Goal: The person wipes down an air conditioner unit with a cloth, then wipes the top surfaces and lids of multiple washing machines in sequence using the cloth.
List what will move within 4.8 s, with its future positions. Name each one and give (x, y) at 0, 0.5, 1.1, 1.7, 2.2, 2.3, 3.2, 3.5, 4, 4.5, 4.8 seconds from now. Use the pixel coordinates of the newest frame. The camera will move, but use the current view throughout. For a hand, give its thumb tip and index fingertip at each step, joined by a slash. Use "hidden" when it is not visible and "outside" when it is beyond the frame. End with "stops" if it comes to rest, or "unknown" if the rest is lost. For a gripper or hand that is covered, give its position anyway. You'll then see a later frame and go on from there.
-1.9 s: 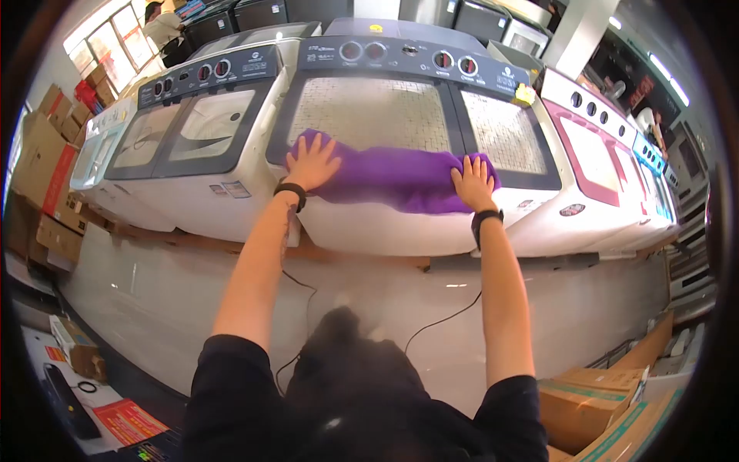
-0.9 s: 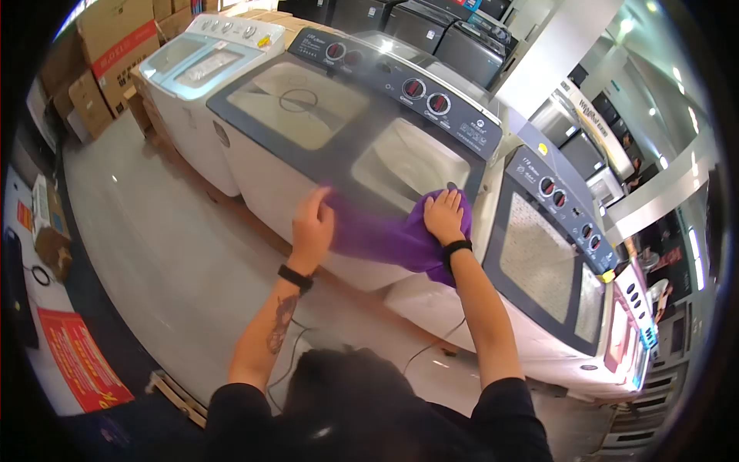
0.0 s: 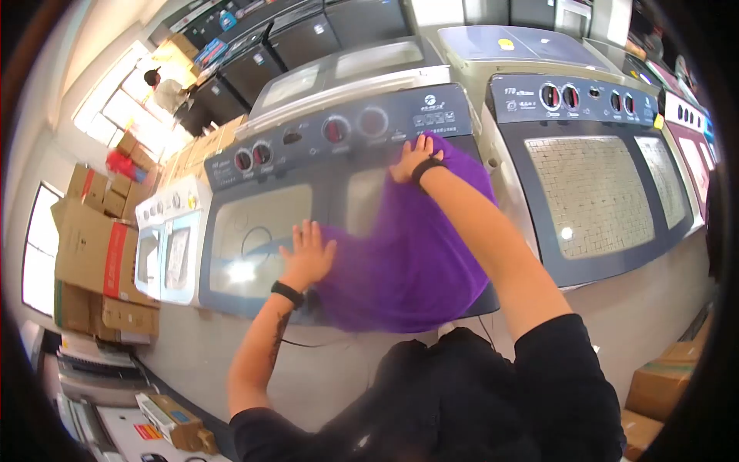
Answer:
purple cloth: (410, 263) (385, 218) (357, 242) (276, 264) (271, 224) (270, 224) (251, 274) (251, 284) (259, 267) (265, 233) (268, 230)
left hand: (332, 244)/(313, 224) (319, 177)/(310, 171) (299, 228)/(293, 216) (230, 236)/(230, 228) (231, 199)/(218, 191) (233, 197)/(219, 192) (218, 278)/(209, 258) (220, 288)/(209, 263) (224, 240)/(213, 221) (232, 202)/(220, 191) (231, 206)/(220, 193)
right hand: (393, 165)/(410, 140) (398, 174)/(415, 148) (385, 245)/(409, 219) (280, 243)/(303, 221) (293, 174)/(322, 158) (292, 173)/(321, 159) (281, 264)/(307, 242) (277, 271)/(305, 251) (281, 230)/(313, 210) (291, 180)/(322, 165) (292, 182)/(321, 164)

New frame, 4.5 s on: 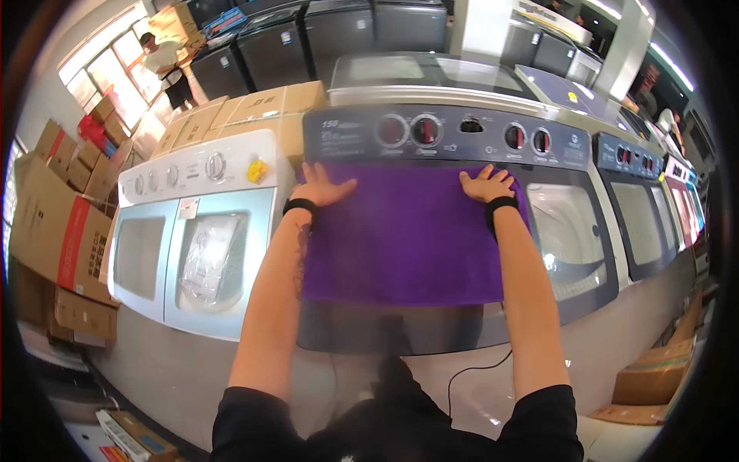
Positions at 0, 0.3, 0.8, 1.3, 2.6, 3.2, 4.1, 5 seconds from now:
purple cloth: (404, 236) (406, 231) (403, 260) (403, 290) (402, 228) (405, 269) (411, 269) (415, 232)
left hand: (353, 184)/(313, 165) (353, 189)/(316, 168) (346, 261)/(311, 232) (343, 295)/(312, 264) (352, 184)/(313, 165) (347, 267)/(313, 234) (350, 242)/(311, 212) (353, 194)/(316, 171)
right hand: (463, 175)/(492, 167) (463, 177)/(489, 166) (466, 246)/(491, 222) (464, 280)/(491, 254) (459, 169)/(488, 160) unknown

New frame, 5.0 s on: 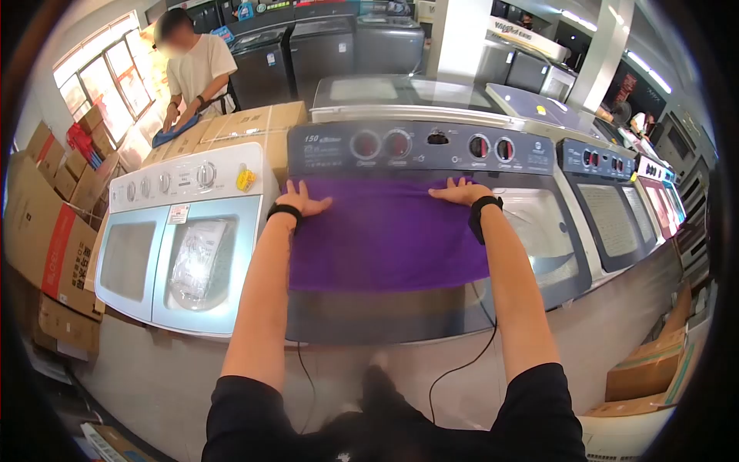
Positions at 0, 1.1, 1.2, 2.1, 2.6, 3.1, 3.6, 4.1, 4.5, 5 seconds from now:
purple cloth: (388, 233) (376, 240) (377, 235) (379, 214) (383, 262) (387, 257) (386, 230) (389, 234) (394, 262) (396, 295)
left hand: (332, 200)/(298, 181) (330, 235)/(295, 211) (330, 223)/(296, 203) (328, 196)/(299, 180) (320, 261)/(293, 239) (320, 236)/(294, 219) (342, 189)/(301, 173) (341, 203)/(303, 187) (342, 262)/(303, 240) (343, 291)/(301, 265)
right hand: (462, 156)/(460, 182) (424, 244)/(460, 216) (423, 239)/(459, 209) (425, 197)/(450, 178) (435, 262)/(464, 231) (441, 240)/(473, 220) unknown

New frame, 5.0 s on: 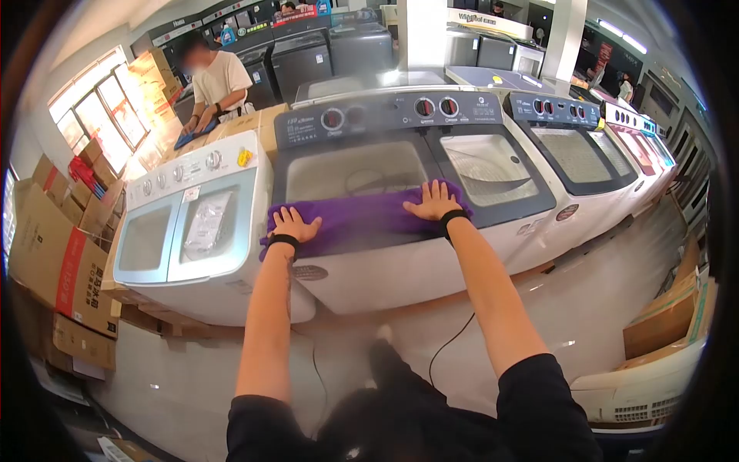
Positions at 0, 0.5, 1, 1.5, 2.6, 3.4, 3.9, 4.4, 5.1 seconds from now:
purple cloth: (364, 219) (362, 211) (358, 187) (355, 186) (357, 207) (353, 180) (354, 188) (357, 210) (353, 200)
left hand: (320, 219)/(289, 208) (318, 193)/(287, 181) (319, 155)/(290, 150) (317, 170)/(292, 163) (317, 200)/(283, 186) (315, 154)/(285, 150) (315, 185)/(292, 174) (317, 212)/(299, 198) (321, 166)/(291, 153)
right hand: (405, 206)/(428, 184) (398, 179)/(428, 161) (387, 145)/(418, 134) (388, 154)/(413, 140) (393, 193)/(419, 170) (377, 142)/(405, 127) (384, 165)/(402, 151) (383, 194)/(408, 175) (377, 162)/(396, 140)

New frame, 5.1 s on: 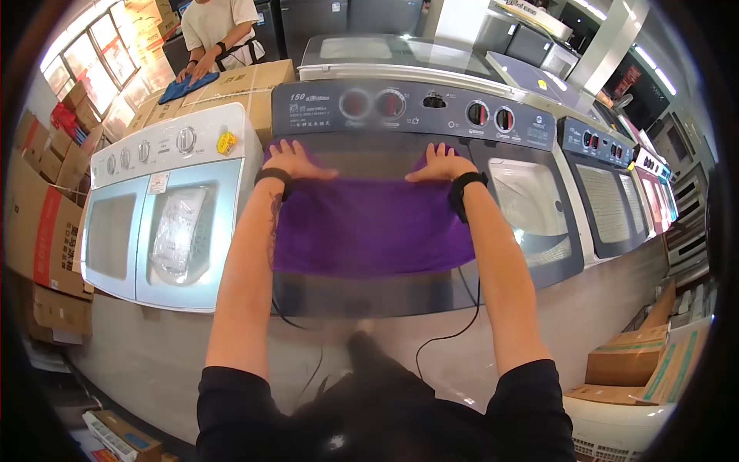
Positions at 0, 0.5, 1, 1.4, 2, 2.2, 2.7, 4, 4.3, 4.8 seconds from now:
purple cloth: (369, 225) (371, 216) (375, 262) (370, 258) (375, 216) (368, 216) (369, 243) (368, 217) (370, 215) (374, 252)
left hand: (334, 176)/(291, 143) (339, 184)/(298, 146) (351, 260)/(314, 208) (349, 252)/(313, 198) (342, 177)/(310, 135) (342, 175)/(308, 135) (341, 232)/(306, 183) (345, 183)/(314, 137) (346, 183)/(313, 138) (350, 248)/(311, 195)
right hand: (409, 182)/(435, 149) (402, 170)/(432, 141) (421, 260)/(444, 213) (421, 241)/(442, 212) (404, 160)/(435, 136) (404, 162)/(434, 135) (415, 239)/(437, 191) (409, 184)/(422, 135) (408, 185)/(424, 139) (414, 244)/(428, 192)

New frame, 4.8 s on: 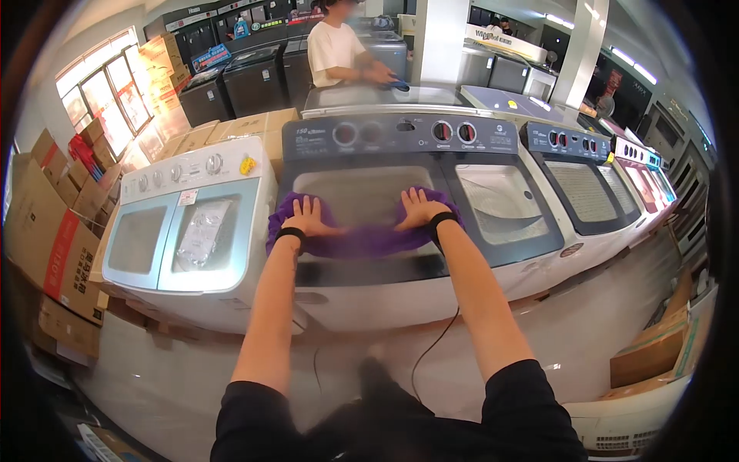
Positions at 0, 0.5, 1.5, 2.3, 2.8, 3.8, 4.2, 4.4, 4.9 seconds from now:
purple cloth: (364, 241) (368, 247) (370, 234) (370, 247) (371, 216) (394, 260) (456, 268) (475, 257) (482, 221)
left hand: (343, 234)/(313, 199) (341, 234)/(313, 195) (348, 228)/(320, 197) (351, 211)/(321, 183) (353, 181)/(319, 159) (367, 251)/(330, 227) (432, 248)/(394, 227) (462, 232)/(427, 211) unknown
right hand: (396, 233)/(405, 193) (401, 235)/(409, 193) (399, 216)/(411, 178) (410, 223)/(417, 182) (396, 183)/(414, 154) (430, 250)/(446, 221) (495, 244)/(508, 222) (509, 230)/(522, 210) (507, 180)/(520, 170)

